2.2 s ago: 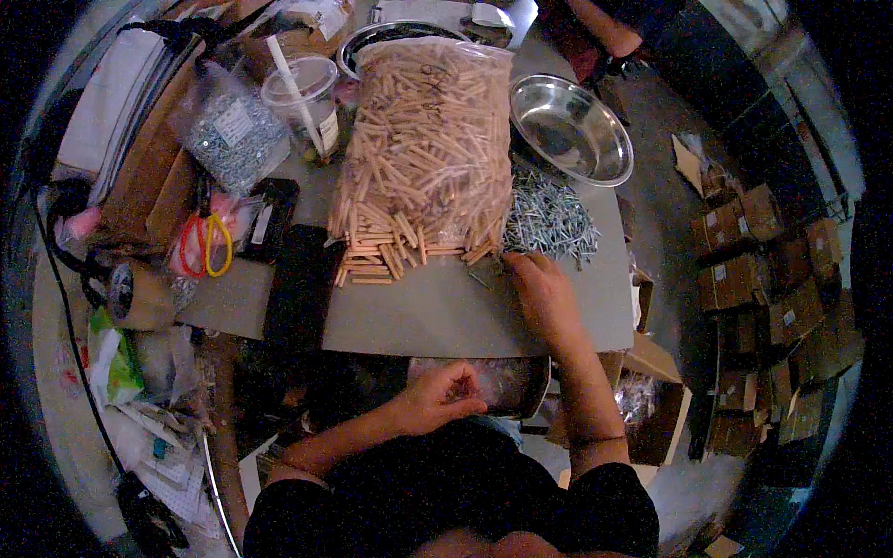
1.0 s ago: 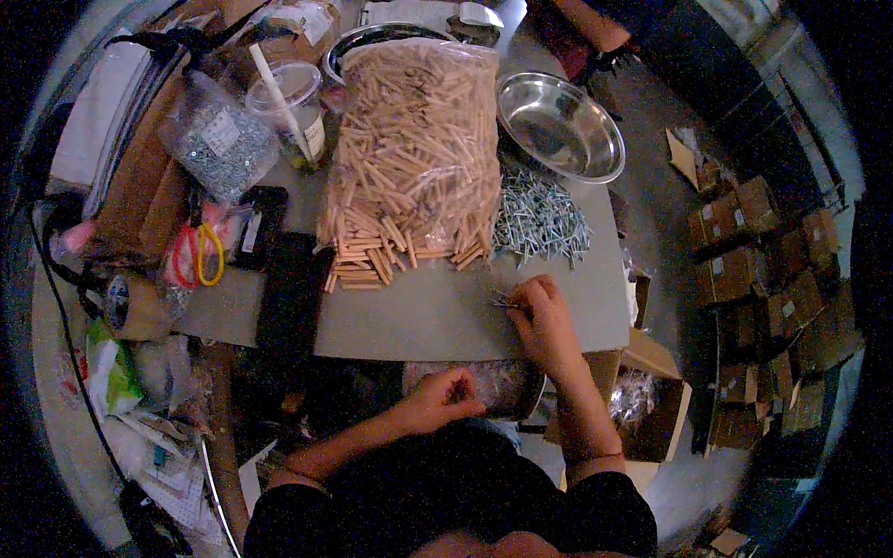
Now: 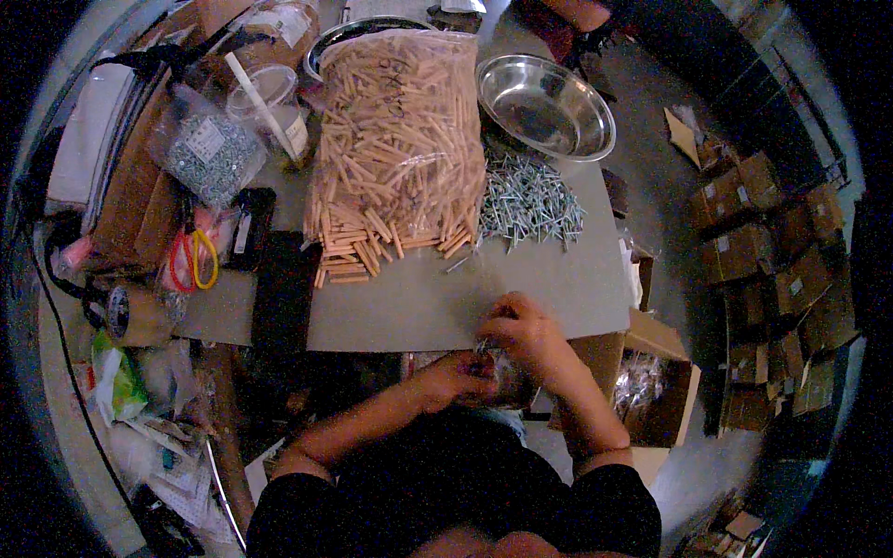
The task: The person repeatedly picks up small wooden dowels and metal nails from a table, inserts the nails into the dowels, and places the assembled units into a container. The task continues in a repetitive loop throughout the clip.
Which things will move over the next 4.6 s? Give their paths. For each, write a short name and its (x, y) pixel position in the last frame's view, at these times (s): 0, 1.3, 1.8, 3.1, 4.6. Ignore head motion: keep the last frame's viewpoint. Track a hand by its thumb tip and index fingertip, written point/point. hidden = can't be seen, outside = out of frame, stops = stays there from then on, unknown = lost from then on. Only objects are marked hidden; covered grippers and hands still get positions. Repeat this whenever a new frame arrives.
small clear plastic bag: (483, 368) (527, 385) hidden hidden hidden
small clear plastic bag: hidden hidden hidden (486, 373) (460, 377)
left hand: (495, 388)/(496, 376) (503, 389)/(501, 379) (497, 360)/(502, 342) (483, 390)/(490, 380) (468, 390)/(466, 365)
right hand: (494, 345)/(486, 327) (551, 389)/(562, 384) (585, 378)/(592, 373) (496, 364)/(495, 352) (466, 419)/(460, 393)

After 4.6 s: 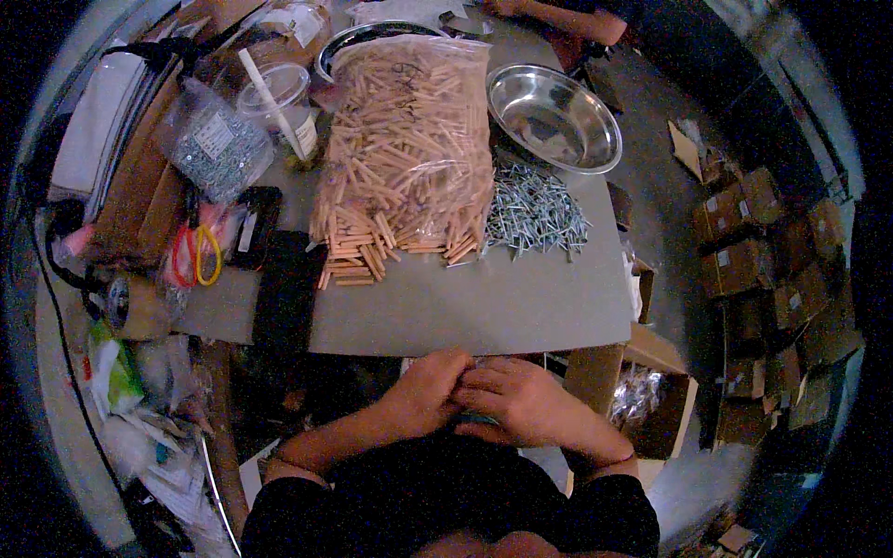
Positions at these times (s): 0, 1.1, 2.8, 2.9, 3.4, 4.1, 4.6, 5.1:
small clear plastic bag: (462, 384) (484, 371) (507, 376) (507, 375) (504, 389) (526, 391) (627, 389) hidden
small bunch of metal nails: hidden (536, 280) (525, 319) (518, 346) hidden hidden hidden hidden
left hand: (469, 397)/(468, 371) (488, 383)/(472, 375) (520, 398)/(520, 379) (514, 400)/(520, 381) (514, 423)/(523, 387) (504, 386)/(503, 382) (471, 394)/(477, 392) (473, 399)/(476, 393)
right hand: (467, 425)/(462, 400) (502, 319)/(523, 268) (533, 328)/(530, 309) (528, 352)/(519, 334) (514, 401)/(510, 392) (541, 395)/(549, 387) (626, 372)/(634, 363) (462, 279)/(450, 260)

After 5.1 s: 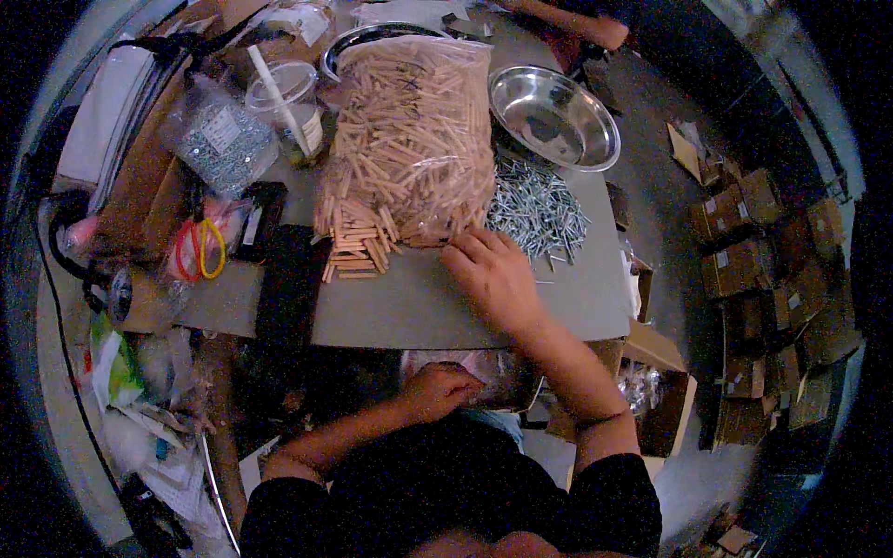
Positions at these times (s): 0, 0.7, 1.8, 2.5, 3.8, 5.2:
small clear plastic bag: (472, 379) (455, 369) (472, 381) (475, 373) (636, 387) hidden
left hand: (472, 392)/(476, 387) (472, 385)/(465, 371) (490, 401)/(481, 384) (491, 395)/(507, 376) (472, 368)/(474, 350) (472, 383)/(476, 376)
right hand: (463, 273)/(452, 254) (473, 332)/(468, 316) (504, 288)/(500, 273) (493, 392)/(476, 375) (644, 387)/(652, 379) (496, 376)/(492, 366)

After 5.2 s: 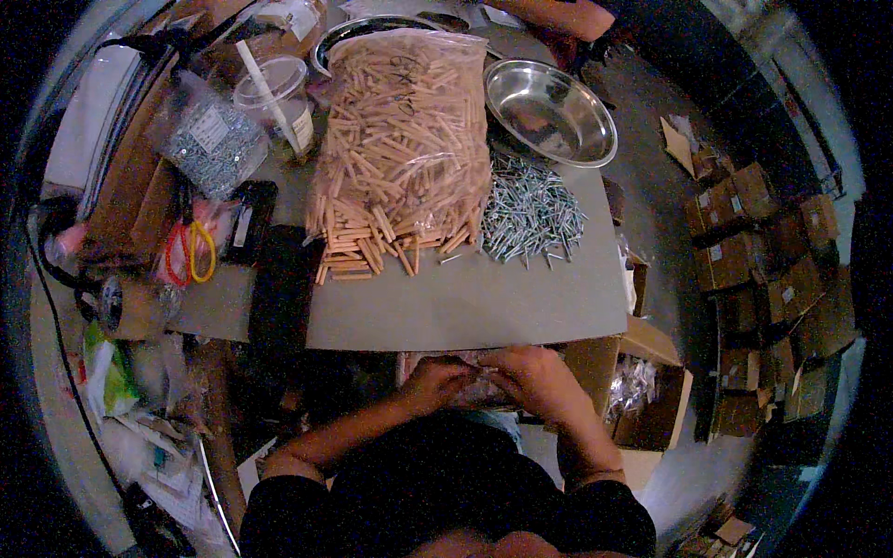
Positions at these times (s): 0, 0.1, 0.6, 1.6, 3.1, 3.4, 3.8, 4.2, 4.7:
small clear plastic bag: (477, 371) (471, 379) (462, 383) (462, 382) (487, 368) (483, 377) (497, 371) (516, 381) (627, 388)
small bunch of metal nails: hidden hidden hidden (464, 274) (491, 346) hidden hidden hidden hidden
left hand: (470, 382)/(475, 375) (471, 388)/(474, 384) (464, 396)/(458, 390) (481, 402)/(470, 391) (501, 385)/(501, 377) (504, 400)/(513, 368) (486, 379)/(484, 368) (495, 375)/(494, 368) (489, 388)/(499, 377)
right hand: (495, 377)/(491, 366) (476, 337)/(469, 325) (437, 283)/(437, 254) (468, 286)/(461, 277) (509, 344)/(494, 335) (506, 393)/(490, 378) (506, 385)/(510, 371) (528, 386)/(537, 380) (628, 371)/(637, 366)

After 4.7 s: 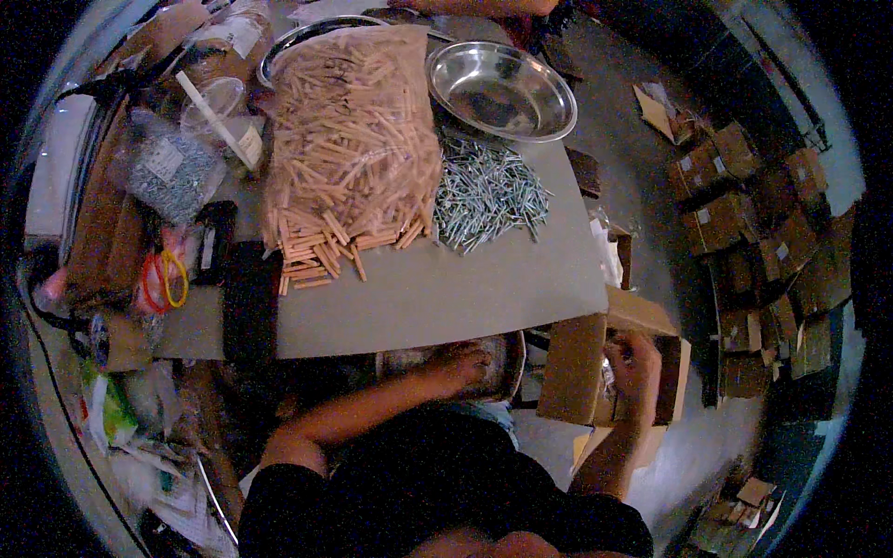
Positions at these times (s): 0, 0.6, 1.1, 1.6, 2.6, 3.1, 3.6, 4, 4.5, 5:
small clear plastic bag: hidden hidden (444, 373) (442, 373) (444, 370) (443, 369) (482, 358) (471, 357) (468, 380) (465, 383)
small bunch of metal nails: hidden hidden hidden hidden (474, 289) (492, 298) (488, 309) (466, 348) hidden hidden
wooden dowel: hidden (387, 236) (384, 263) hidden hidden hidden hidden hidden hidden hidden
left hand: (476, 377)/(485, 365) (465, 375)/(462, 372) (447, 391)/(441, 389) (457, 394)/(457, 372) (464, 385)/(455, 377) (465, 385)/(454, 375) (498, 369)/(507, 351) (494, 380)/(498, 374) (488, 406)/(500, 369) (481, 412)/(495, 364)
right hand: (613, 348)/(622, 342) (408, 263)/(397, 246) (409, 283)/(403, 271) (427, 340)/(420, 326) (487, 303)/(487, 274) (498, 306)/(498, 286) (500, 316)/(496, 297) (492, 371)/(473, 357) (480, 387)/(463, 364) (480, 397)/(463, 381)

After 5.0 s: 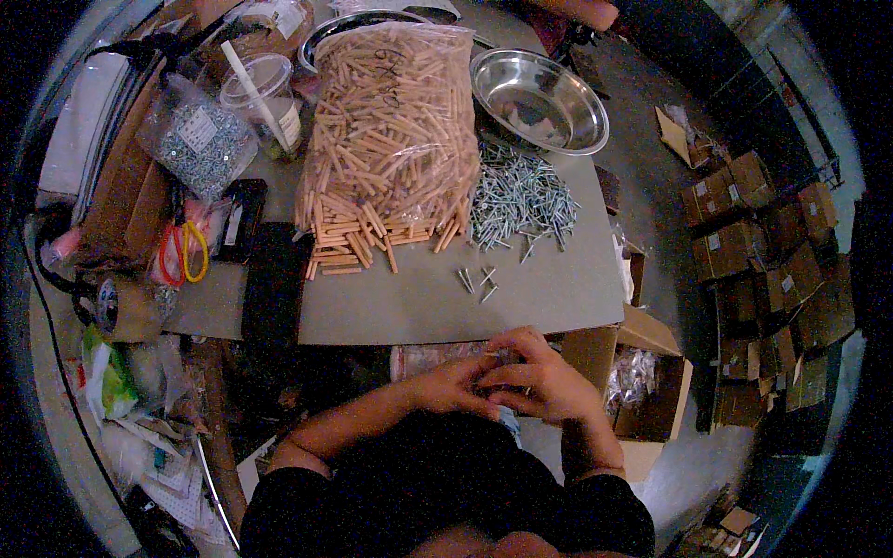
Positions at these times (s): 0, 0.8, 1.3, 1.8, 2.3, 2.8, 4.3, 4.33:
small clear plastic bag: (487, 382) (514, 374) (628, 378) hidden hidden hidden hidden hidden
small clear plastic bag: hidden hidden hidden (480, 383) (438, 384) (442, 375) (489, 364) (489, 364)
wooden dowel: (391, 257) (391, 257) (391, 257) (391, 257) (392, 256) (449, 344) hidden hidden
left hand: (501, 412)/(515, 366) (496, 371)/(494, 363) (476, 384)/(486, 377) (473, 386)/(477, 380) (444, 405)/(438, 399) (451, 393)/(441, 390) (500, 381)/(501, 369) (502, 380)/(502, 369)
right hand: (501, 397)/(487, 380) (530, 377)/(540, 372) (624, 373)/(630, 369) (482, 396)/(483, 374) (406, 317)/(394, 278) (470, 360)/(472, 344) (506, 299)/(493, 281) (507, 302)/(494, 284)

